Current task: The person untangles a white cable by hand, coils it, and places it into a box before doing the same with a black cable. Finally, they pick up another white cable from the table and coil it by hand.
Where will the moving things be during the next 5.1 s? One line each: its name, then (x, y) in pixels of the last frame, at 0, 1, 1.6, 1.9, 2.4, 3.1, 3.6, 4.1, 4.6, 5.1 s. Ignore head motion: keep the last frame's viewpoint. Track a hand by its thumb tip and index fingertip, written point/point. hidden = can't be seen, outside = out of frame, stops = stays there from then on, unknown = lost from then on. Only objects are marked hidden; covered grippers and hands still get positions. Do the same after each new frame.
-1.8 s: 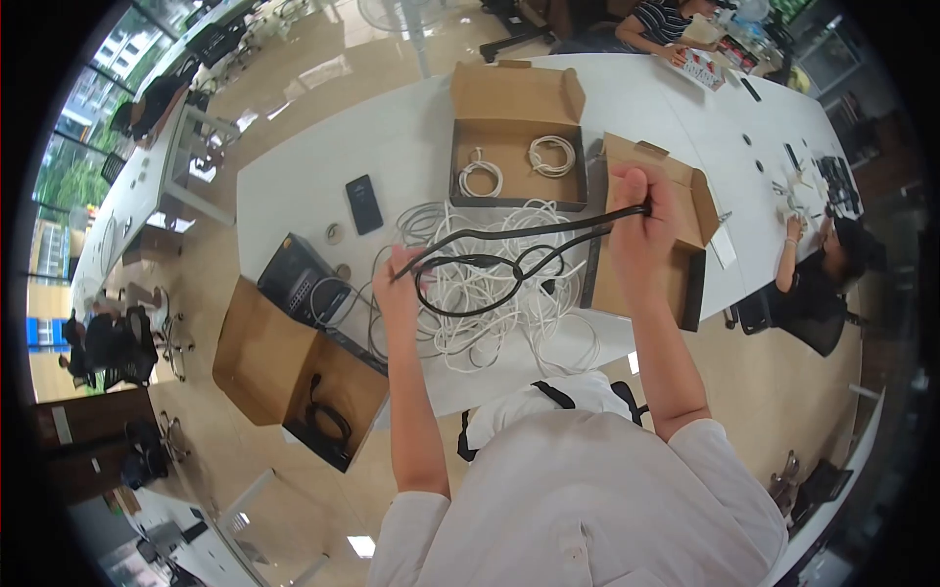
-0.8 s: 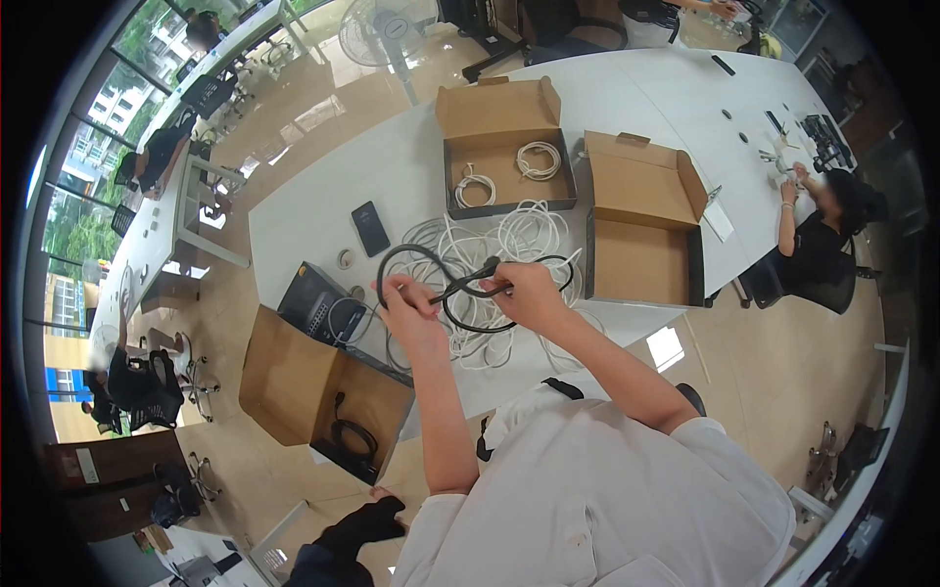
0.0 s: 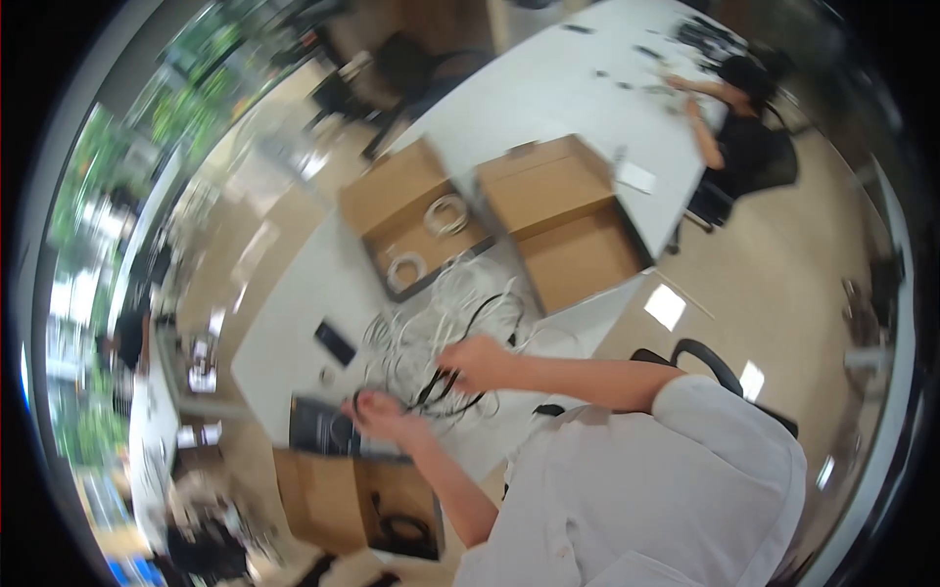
black power cable: (433, 389) (476, 377) (481, 353) (502, 348) (492, 386) (493, 350) stops
left hand: (354, 404)/(365, 400) (441, 376)/(433, 364) (360, 414)/(361, 401) (352, 425)/(350, 410) (349, 402)/(353, 383) (415, 426)/(391, 426) (398, 463)/(383, 460) (404, 461)/(404, 466) (407, 448)/(409, 454) (406, 444)/(411, 451)
right hand: (453, 381)/(450, 369) (483, 337)/(479, 345) (572, 237)/(552, 273) (574, 236)/(570, 266) (482, 321)/(479, 295) (537, 342)/(533, 319) (522, 364)/(518, 345) (531, 380)/(524, 366) (523, 391)/(516, 373) (527, 395)/(520, 380)

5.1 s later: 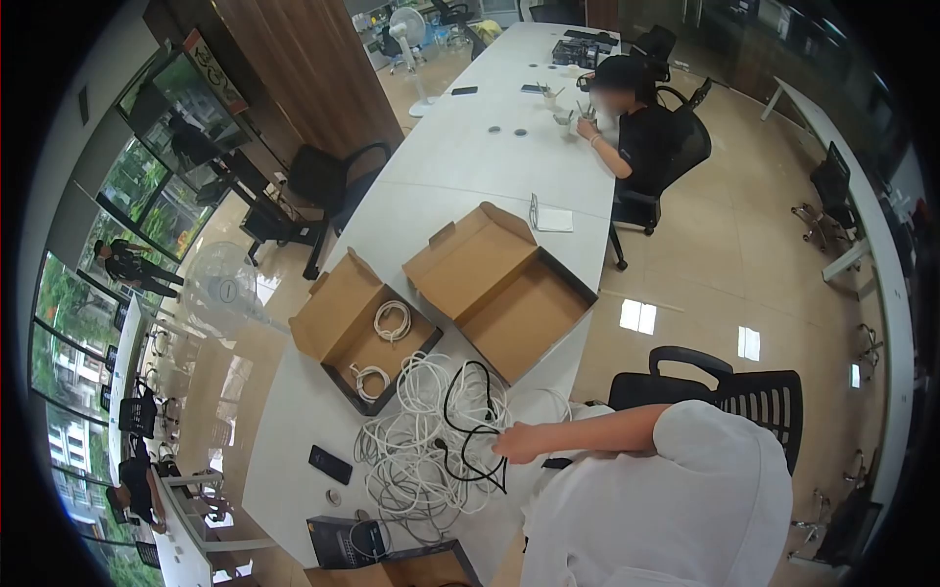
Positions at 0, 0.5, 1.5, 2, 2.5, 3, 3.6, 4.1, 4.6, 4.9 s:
black power cable: hidden hidden (492, 380) (465, 398) (469, 410) (499, 416) (476, 427) (472, 418) (478, 409) (454, 419)
left hand: (421, 538)/(427, 543) (411, 542)/(421, 547) (475, 391)/(482, 390) (447, 410)/(449, 408) (464, 420)/(466, 412) (468, 431)/(489, 424) (446, 428)/(457, 420) (462, 421)/(468, 412) (459, 406)/(467, 407) (435, 405)/(451, 411)
right hand: (513, 463)/(503, 451) (497, 469)/(485, 457) (514, 311)/(498, 308) (475, 349)/(454, 345) (473, 400)/(464, 364) (525, 349)/(511, 325) (504, 445)/(469, 414) (501, 397)/(488, 377) (509, 410)/(487, 396) (506, 422)/(472, 407)

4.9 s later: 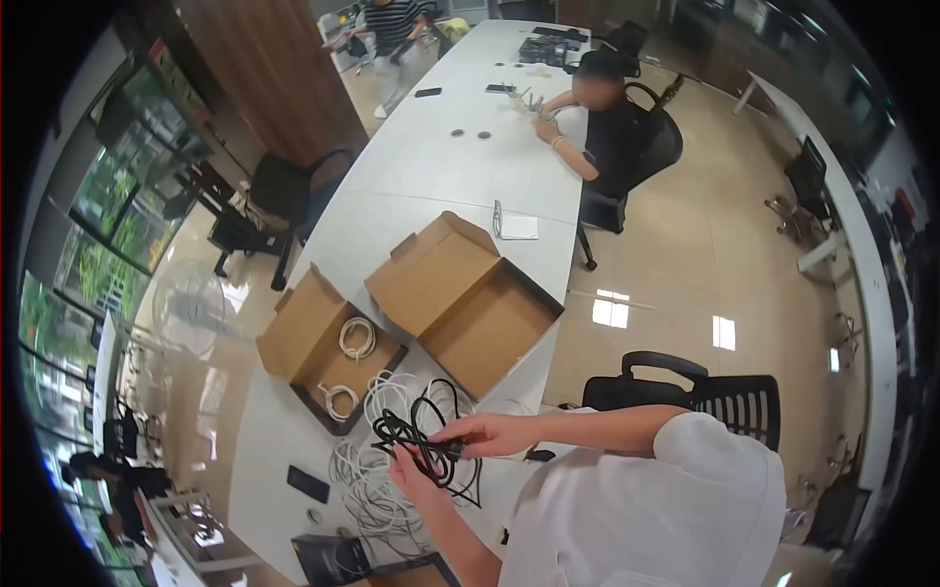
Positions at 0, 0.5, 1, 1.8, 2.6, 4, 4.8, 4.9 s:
black power cable: (420, 445) (430, 427) (449, 420) (461, 411) (464, 432) (431, 399) (374, 367) (392, 363)
left hand: (396, 440)/(413, 445) (417, 426)/(436, 440) (468, 425)/(483, 447) (482, 424)/(496, 444) (407, 451)/(432, 437) (397, 482)/(368, 474) (456, 455)/(435, 450) (449, 427)/(436, 425)
right hand: (468, 455)/(433, 443) (457, 436)/(427, 420) (439, 421)/(414, 385) (453, 426)/(425, 393) (441, 411)/(425, 395) (380, 451)/(359, 450) (401, 403)/(346, 387) (398, 394)/(343, 383)

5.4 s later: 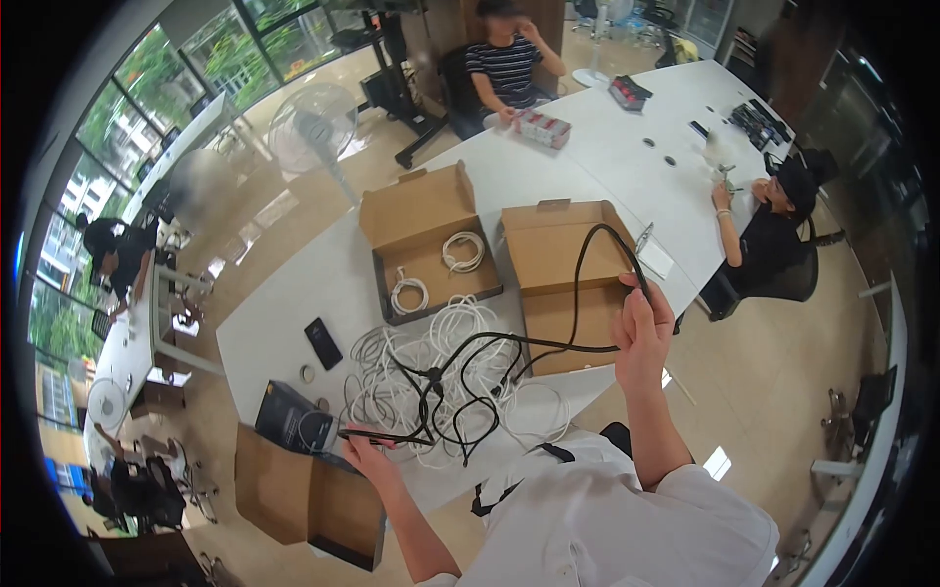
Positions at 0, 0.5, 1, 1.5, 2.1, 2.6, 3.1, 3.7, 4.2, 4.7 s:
black power cable: (507, 340) (484, 361) (453, 389) (453, 426) stops
white cable: (408, 295) (408, 295) (408, 295) (408, 295) (408, 295) (409, 293) (404, 296) (513, 323) (537, 351) (532, 364)
left hand: (350, 428)/(365, 425) (413, 464)/(392, 446) (373, 485)/(350, 475) (386, 507)/(383, 519) (374, 423)/(368, 426) (425, 283)/(419, 286) (427, 293)/(415, 290) (486, 300)/(500, 306) (495, 334)/(513, 344) (500, 349)/(518, 360)
right hand: (637, 291)/(621, 279) (489, 390)/(471, 374) (409, 417)/(398, 391) (416, 428)/(393, 401) (476, 422)/(460, 389) (530, 401)/(521, 370) (553, 360)/(547, 334) (556, 290)/(551, 278) (601, 315)/(581, 303) (598, 344)/(586, 327)

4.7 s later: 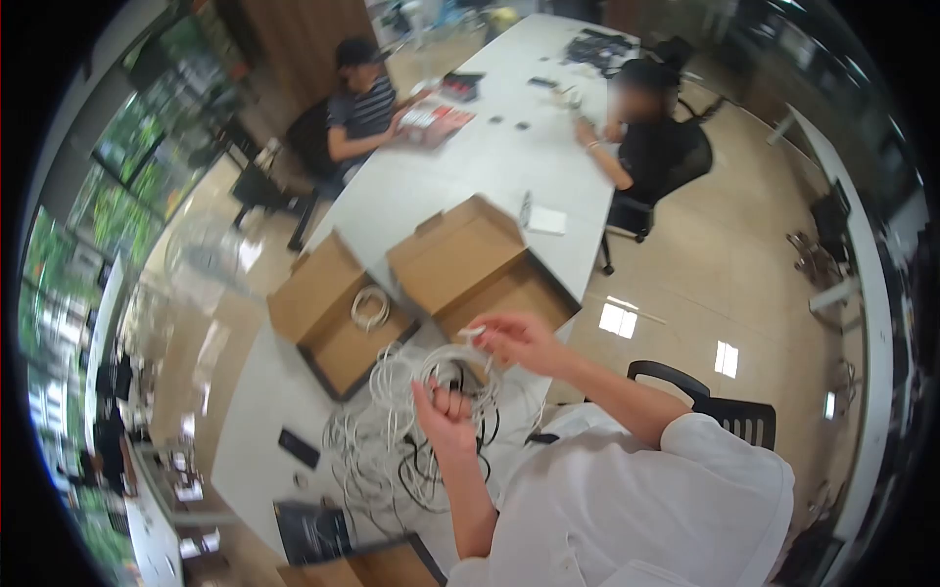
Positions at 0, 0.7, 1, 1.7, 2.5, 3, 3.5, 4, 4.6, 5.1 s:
white cable: (457, 380) (456, 369) (445, 371) (466, 374) (459, 373) (462, 368) (473, 369) (467, 369) (460, 368) (467, 373)
left hand: (411, 384)/(432, 385) (408, 377)/(428, 379) (394, 381)/(413, 382) (422, 365)/(435, 376) (409, 375)/(429, 379) (409, 375)/(431, 378) (423, 372)/(445, 377) (416, 374)/(436, 376) stops
right hand: (486, 337)/(469, 327) (492, 349)/(475, 313) (481, 351)/(456, 360) (475, 372)/(446, 375) (471, 373)/(475, 354) (474, 366)/(471, 323) (482, 362)/(488, 343) (474, 357)/(483, 337) (473, 357)/(463, 330) (474, 369)/(454, 337)

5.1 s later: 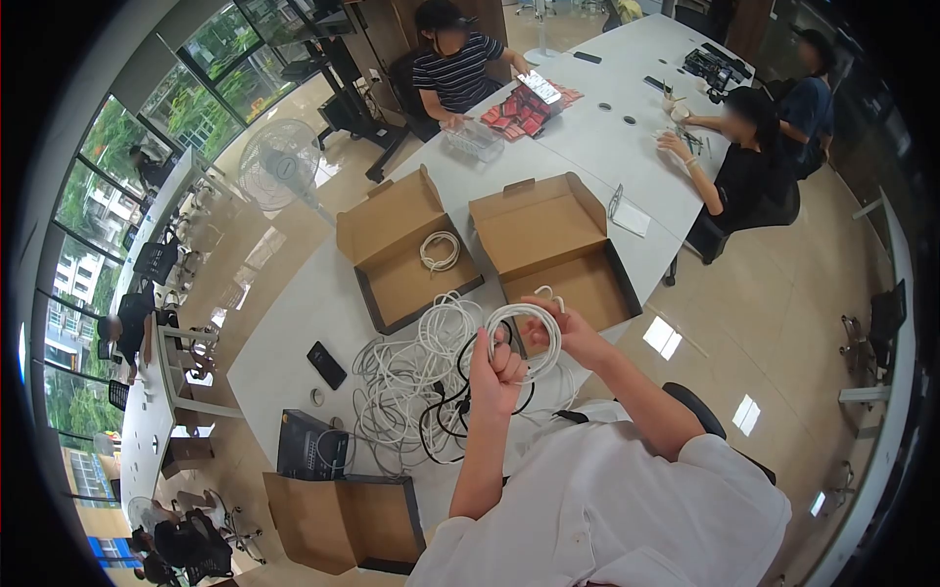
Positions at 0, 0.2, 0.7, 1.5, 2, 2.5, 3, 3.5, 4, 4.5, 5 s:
white cable: (523, 340) (520, 340) (501, 330) (480, 339) (498, 355) (486, 344) (457, 326) (468, 309) (536, 277) (569, 321) (554, 329)
left hand: (479, 329)/(499, 337) (476, 331)/(495, 339) (450, 330)/(472, 340) (431, 325)/(449, 336) (460, 334)/(475, 347) (441, 328)/(457, 340) (418, 334)/(437, 321) (402, 338)/(426, 326) (374, 348)/(391, 353) (286, 400)/(292, 395) (292, 407)/(296, 393)
right hand: (535, 338)/(526, 302) (544, 331)/(532, 301) (557, 317)/(541, 308) (545, 359)/(522, 352) (530, 405)/(519, 413) (553, 297)/(540, 286) (578, 312)/(568, 313) (689, 247)/(675, 251) (756, 245)/(748, 246) (778, 254)/(769, 248) (752, 245)/(744, 241)

